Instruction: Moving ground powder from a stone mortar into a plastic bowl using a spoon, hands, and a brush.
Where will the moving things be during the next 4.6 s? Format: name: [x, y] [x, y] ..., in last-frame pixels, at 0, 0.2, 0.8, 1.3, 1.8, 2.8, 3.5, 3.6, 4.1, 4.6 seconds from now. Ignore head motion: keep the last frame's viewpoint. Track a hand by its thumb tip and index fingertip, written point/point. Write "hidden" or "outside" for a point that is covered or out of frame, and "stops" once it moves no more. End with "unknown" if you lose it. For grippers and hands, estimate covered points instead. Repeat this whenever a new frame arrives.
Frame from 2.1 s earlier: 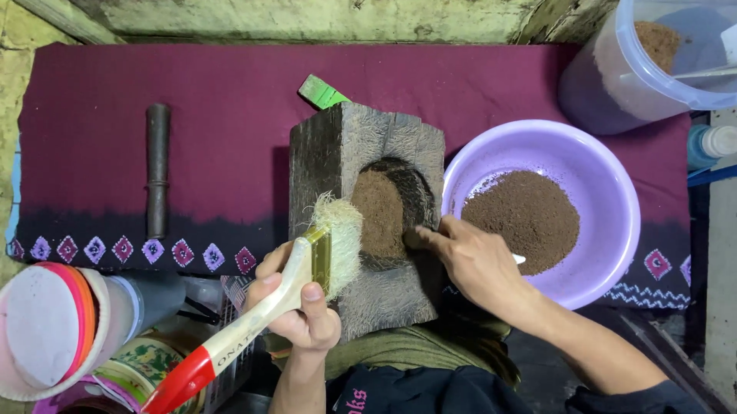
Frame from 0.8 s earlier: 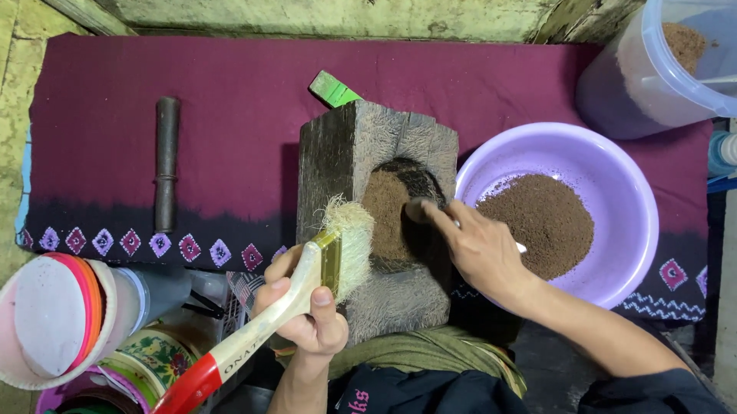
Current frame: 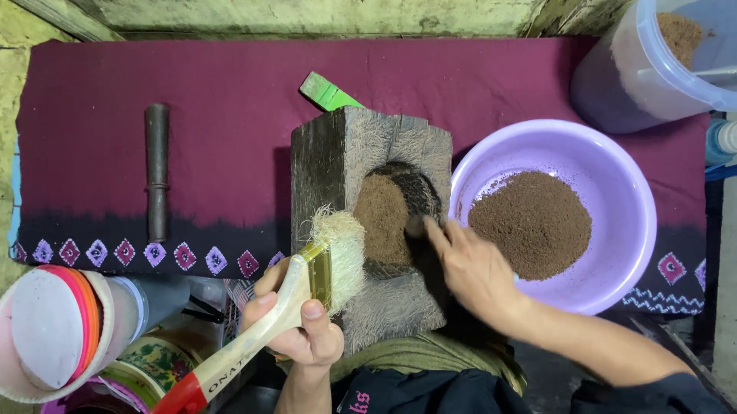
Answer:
metal spoon: [421, 227] [413, 241] [419, 236] [414, 222] [417, 217] [407, 214] [408, 211] [407, 223] [398, 214] [401, 193]
right hand: [458, 255]/[430, 217] [451, 262]/[423, 228] [460, 260]/[428, 227] [454, 252]/[423, 213] [454, 247]/[425, 207] [430, 230]/[416, 202] [425, 223]/[417, 199] [428, 239]/[417, 211] [414, 228]/[406, 200] [418, 207]/[411, 183]

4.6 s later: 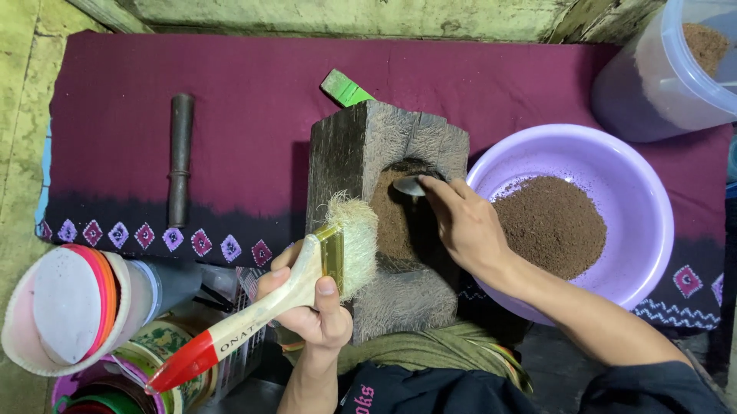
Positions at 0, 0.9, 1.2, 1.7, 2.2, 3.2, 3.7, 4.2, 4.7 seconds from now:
metal spoon: [415, 186] [409, 216] [411, 177] [400, 182] [396, 198] [402, 187] [403, 188] [397, 190] [394, 190]
left hand: [325, 282]/[283, 271] [324, 281]/[282, 270] [324, 281]/[282, 270] [325, 280]/[282, 270] [324, 280]/[282, 269] [321, 278]/[277, 270] [319, 279]/[275, 269] [315, 281]/[272, 272] [307, 282]/[266, 278]
right hand: [431, 200]/[425, 177] [431, 230]/[419, 200] [436, 197]/[422, 170] [420, 199]/[410, 174] [417, 212]/[403, 187] [427, 203]/[412, 178] [423, 201]/[414, 177] [419, 203]/[405, 179] [416, 203]/[401, 180]

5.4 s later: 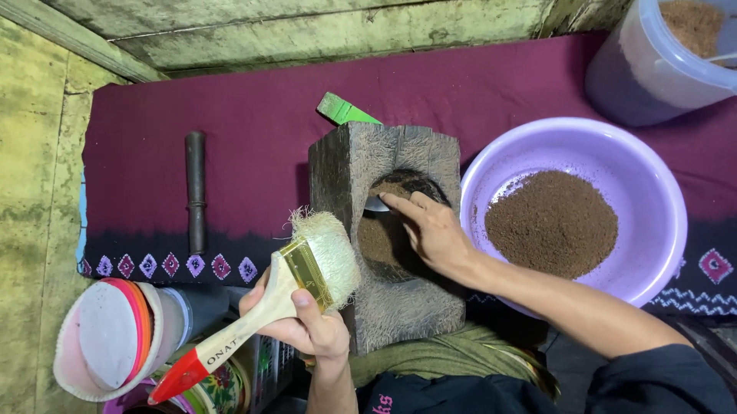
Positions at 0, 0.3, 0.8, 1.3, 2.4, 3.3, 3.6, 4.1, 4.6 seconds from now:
right hand: [400, 216]/[387, 195] [398, 221]/[382, 198] [405, 219]/[376, 208] [410, 211]/[386, 193] [406, 211]/[395, 189] [410, 213]/[394, 190] [405, 215]/[392, 192] [407, 212]/[392, 187] [420, 208]/[399, 184]

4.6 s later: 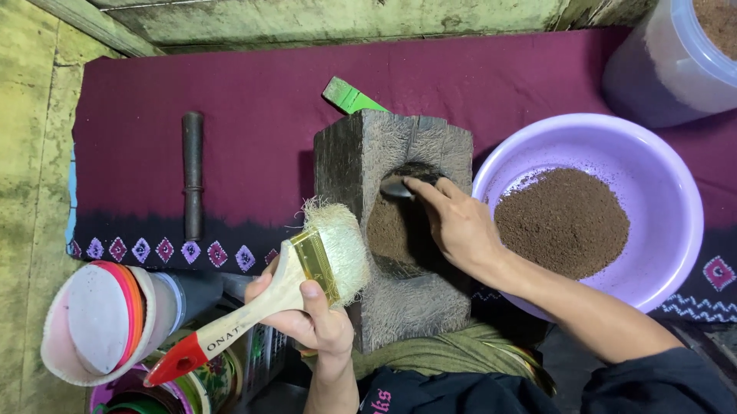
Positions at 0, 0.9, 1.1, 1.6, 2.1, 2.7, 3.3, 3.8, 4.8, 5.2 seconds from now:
metal spoon: [401, 190] [403, 188] [405, 186] [407, 184] [393, 200] [388, 202] [387, 200] [386, 200] [402, 187] [407, 213]
right hand: [431, 203]/[410, 178] [433, 208]/[411, 180] [429, 202]/[416, 180] [429, 203]/[416, 180] [418, 214]/[401, 191] [408, 213]/[393, 190] [420, 214]/[390, 188] [428, 215]/[393, 188] [423, 197]/[413, 177] [443, 225]/[412, 205]

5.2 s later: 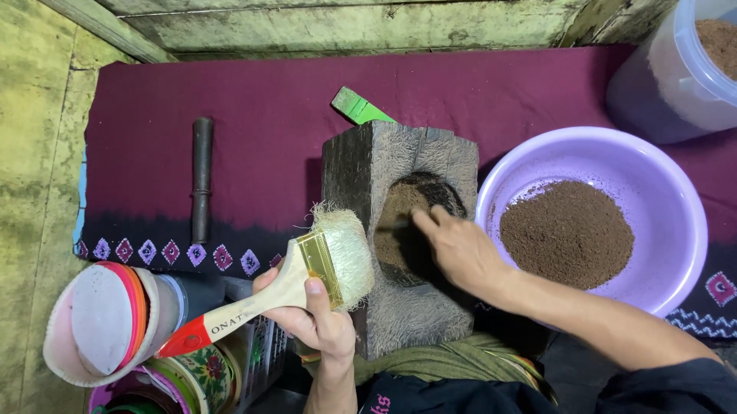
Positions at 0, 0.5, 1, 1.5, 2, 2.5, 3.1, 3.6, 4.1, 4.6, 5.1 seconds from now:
wide paintbrush with red-tipped handle: [282, 283] [282, 279] [283, 281] [282, 281] [283, 279] [282, 281] [282, 280] [283, 278] [277, 265] [254, 258] [233, 233]
metal spoon: [412, 221] [396, 242] [402, 192] [392, 231] [399, 213] [403, 190] [398, 201] [397, 223] [387, 246] [366, 218] [365, 201]
left hand: [310, 283]/[274, 273] [311, 280]/[275, 271] [313, 280]/[275, 273] [313, 282]/[275, 272] [312, 279]/[274, 269] [312, 280]/[274, 273] [311, 279]/[274, 272] [312, 278]/[274, 271] [300, 263]/[268, 253] [270, 254]/[242, 248] [264, 227]/[227, 222]
right hand: [448, 234]/[418, 213] [437, 257]/[404, 231] [437, 205]/[420, 190] [419, 232]/[402, 224] [418, 221]/[412, 213] [435, 198]/[425, 191] [427, 212]/[415, 201] [418, 232]/[415, 224] [420, 248]/[401, 236] [395, 226]/[386, 219] [394, 212]/[389, 202]

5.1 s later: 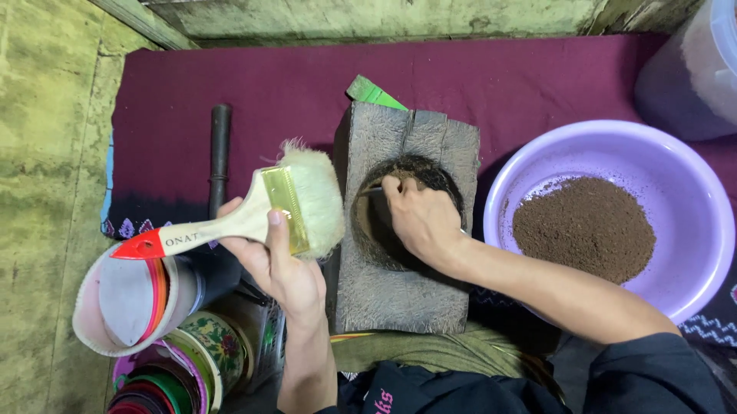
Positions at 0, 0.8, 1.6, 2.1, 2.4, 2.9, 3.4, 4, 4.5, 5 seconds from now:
wide paintbrush with red-tipped handle: [244, 216] [294, 200] [301, 196] [305, 200] [282, 208] [286, 227] [311, 212] [345, 197] stops
metal spoon: [377, 190] [398, 207] [407, 218] [409, 186] [397, 216] [386, 184] [386, 234] [391, 224] [385, 187] [385, 183]
left hand: [274, 212]/[238, 205] [318, 194]/[296, 182] [331, 193]/[305, 179] [336, 196]/[310, 182] [315, 200]/[285, 188] [317, 215]/[287, 203] [330, 208]/[315, 198] [338, 211]/[352, 181] stops
right hand: [406, 202]/[400, 192] [408, 220]/[400, 212] [412, 222]/[405, 222] [422, 201]/[410, 190] [406, 229]/[390, 220] [412, 193]/[400, 187] [417, 239]/[413, 239] [408, 237]/[400, 227] [411, 204]/[405, 192] [417, 199]/[406, 189]

